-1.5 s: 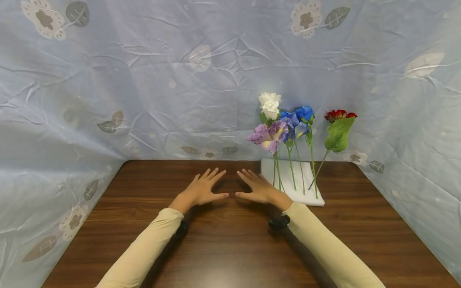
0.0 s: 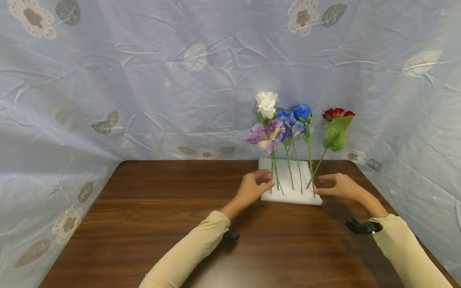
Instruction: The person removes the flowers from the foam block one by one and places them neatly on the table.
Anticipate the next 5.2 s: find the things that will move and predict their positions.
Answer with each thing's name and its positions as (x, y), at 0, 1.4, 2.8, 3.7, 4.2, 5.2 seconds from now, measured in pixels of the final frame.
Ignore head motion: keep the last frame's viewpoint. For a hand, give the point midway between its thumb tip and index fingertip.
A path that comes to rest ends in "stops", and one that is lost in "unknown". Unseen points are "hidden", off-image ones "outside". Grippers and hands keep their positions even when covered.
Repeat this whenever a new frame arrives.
purple iris flower: (272, 150) (264, 151) (265, 150) (265, 147) (262, 143) (216, 138)
white foam block: (289, 182) (279, 181) stops
left hand: (273, 177) (272, 178) (275, 181) (275, 180) (270, 178) (230, 174)
right hand: (314, 184) (296, 187) stops

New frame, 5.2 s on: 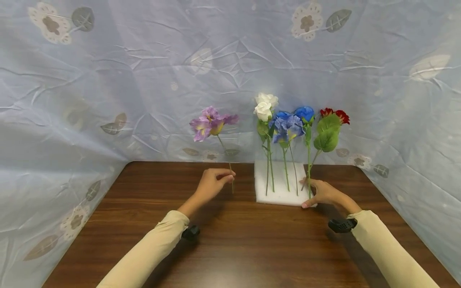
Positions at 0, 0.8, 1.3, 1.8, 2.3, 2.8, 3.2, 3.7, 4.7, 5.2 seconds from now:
purple iris flower: (220, 140) (185, 146) (170, 154) (160, 160) (154, 168) (155, 174) (155, 177) stops
left hand: (234, 176) (189, 181) (169, 188) (157, 193) (149, 198) (147, 202) (148, 204) (149, 204) (163, 187) (206, 181)

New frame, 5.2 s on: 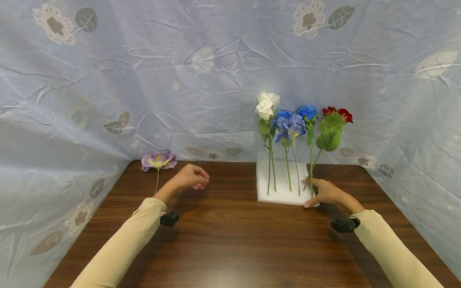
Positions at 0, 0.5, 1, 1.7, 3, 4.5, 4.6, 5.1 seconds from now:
small white rose with thin stem: (269, 142) (269, 142) (269, 142) (268, 141) (271, 140) (257, 137) (256, 138) (244, 140)
left hand: (208, 180) (247, 179) (262, 180) (267, 183) (270, 182) (249, 180) (247, 181) (234, 183)

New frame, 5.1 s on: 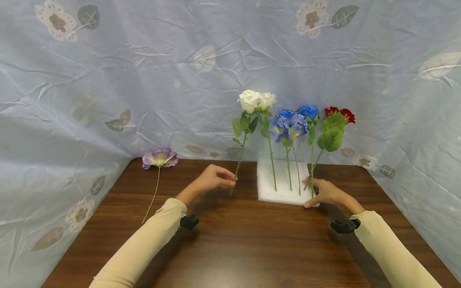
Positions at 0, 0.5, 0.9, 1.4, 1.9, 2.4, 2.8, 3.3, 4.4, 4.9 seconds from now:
small white rose with thin stem: (245, 139) (229, 143) (210, 145) (190, 150) (182, 160) (176, 166) (172, 172) (170, 177) (171, 184) (172, 188)
left hand: (234, 182) (214, 184) (197, 186) (179, 188) (171, 195) (164, 200) (160, 204) (159, 205) (158, 210) (160, 209)

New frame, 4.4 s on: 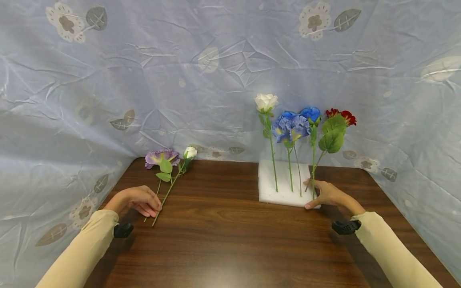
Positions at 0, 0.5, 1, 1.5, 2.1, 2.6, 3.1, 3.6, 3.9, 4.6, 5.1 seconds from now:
left hand: (160, 208) (162, 207) (164, 203) (182, 190) (227, 177) (260, 173) (271, 175) (276, 178) stops

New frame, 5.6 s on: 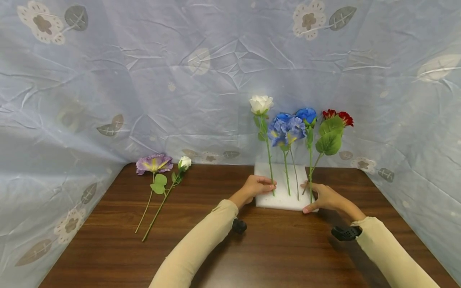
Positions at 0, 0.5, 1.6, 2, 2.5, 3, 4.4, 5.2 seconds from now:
large white rose with thick stem: (268, 143) (268, 142) (268, 139) (268, 139) (262, 143) (254, 144) (221, 155) (202, 165)
left hand: (274, 185) (274, 185) (275, 181) (272, 183) (265, 188) (254, 189) (204, 198) (184, 205)

